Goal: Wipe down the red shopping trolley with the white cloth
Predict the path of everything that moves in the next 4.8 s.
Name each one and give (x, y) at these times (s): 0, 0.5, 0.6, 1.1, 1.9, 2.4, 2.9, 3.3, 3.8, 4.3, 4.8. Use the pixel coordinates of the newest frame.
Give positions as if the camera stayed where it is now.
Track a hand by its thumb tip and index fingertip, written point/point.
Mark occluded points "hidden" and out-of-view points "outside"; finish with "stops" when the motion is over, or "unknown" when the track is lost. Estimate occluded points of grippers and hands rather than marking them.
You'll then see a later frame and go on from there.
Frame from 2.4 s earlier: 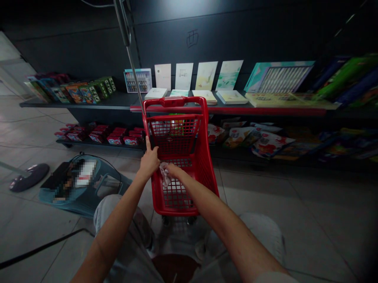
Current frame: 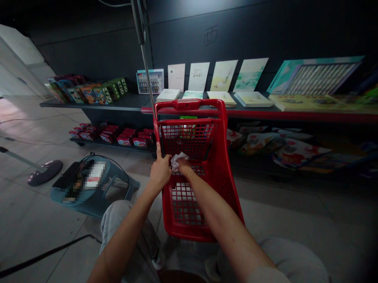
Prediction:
red shopping trolley: (196, 169) (194, 169) (193, 169) (191, 167) (189, 165) (187, 166) (189, 166) (191, 169) stops
white cloth: (178, 161) (165, 131) (168, 135) (179, 151) (190, 138) (197, 129) (188, 148) (174, 111) (191, 136) (210, 194) (206, 181)
right hand: (175, 164)/(176, 161) (168, 130)/(166, 128) (167, 138)/(165, 136) (183, 147)/(179, 144) unknown

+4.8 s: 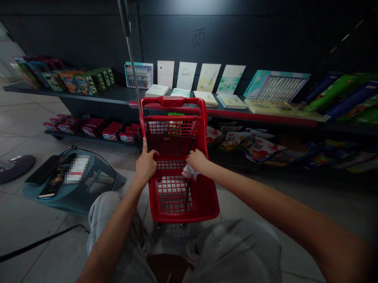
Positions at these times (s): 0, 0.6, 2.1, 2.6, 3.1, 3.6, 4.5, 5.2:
red shopping trolley: (177, 160) (174, 160) (173, 159) (175, 161) (173, 159) (174, 159) (175, 157) (171, 155)
white cloth: (190, 172) (187, 189) (191, 207) (185, 152) (190, 213) (164, 208) (163, 225) (190, 219)
right hand: (191, 167)/(191, 166) (190, 184)/(189, 182) (191, 191)/(190, 192) (191, 151)/(191, 152) (199, 206)/(193, 206) (176, 221)/(171, 216) (175, 243)/(165, 220) (203, 222)/(196, 219)

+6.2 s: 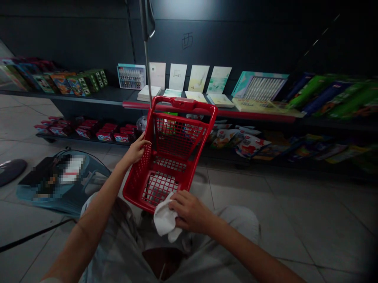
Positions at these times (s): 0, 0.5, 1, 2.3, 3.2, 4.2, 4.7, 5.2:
red shopping trolley: (169, 155) (174, 149) (178, 150) (182, 149) (182, 149) (180, 148) (182, 148) (181, 145)
white cloth: (167, 219) (152, 207) (188, 167) (186, 158) (187, 159) (172, 159) (180, 155) (155, 155)
left hand: (144, 149)/(151, 146) (145, 187)/(148, 189) (141, 181)/(137, 188) (147, 169)/(145, 176) (145, 165)/(142, 172) (142, 161)/(139, 168) (146, 158)/(140, 162) (144, 155)/(138, 158)
right hand: (175, 217)/(171, 211) (159, 206)/(159, 199) (193, 168)/(188, 163) (192, 159)/(192, 156) (195, 163)/(189, 156) (179, 161)/(180, 156) (184, 157)/(186, 153) (161, 159)/(163, 153)

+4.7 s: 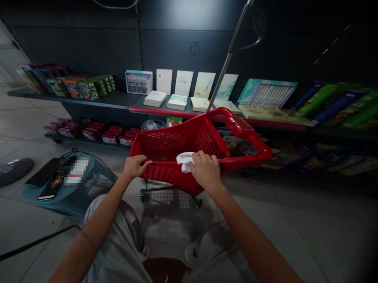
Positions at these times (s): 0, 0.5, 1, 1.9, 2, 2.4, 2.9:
white cloth: (185, 161) (160, 160) (199, 161) (194, 162) (195, 162) (190, 162) (179, 173)
left hand: (150, 162)/(144, 166) (149, 159)/(142, 162) (149, 158)/(143, 161) (150, 159)/(144, 163) (150, 158)/(144, 163) (162, 160)/(156, 165) (163, 160)/(157, 165)
right hand: (190, 163)/(192, 159) (166, 164)/(168, 158) (210, 160)/(202, 156) (206, 163)/(195, 157) (208, 163)/(198, 157) (198, 165)/(191, 160) (184, 174)/(178, 172)

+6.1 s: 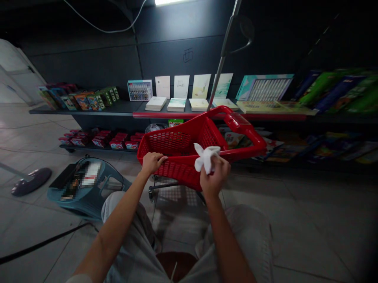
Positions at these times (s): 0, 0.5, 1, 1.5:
white cloth: (206, 158) (194, 157) (197, 154) (206, 149)
left hand: (166, 157)/(162, 161) (162, 154)/(159, 157) (158, 150)/(154, 156) (153, 147)/(156, 146)
right hand: (205, 164)/(208, 155) (203, 158)/(196, 152) (206, 157)/(202, 150) (215, 152)/(210, 144)

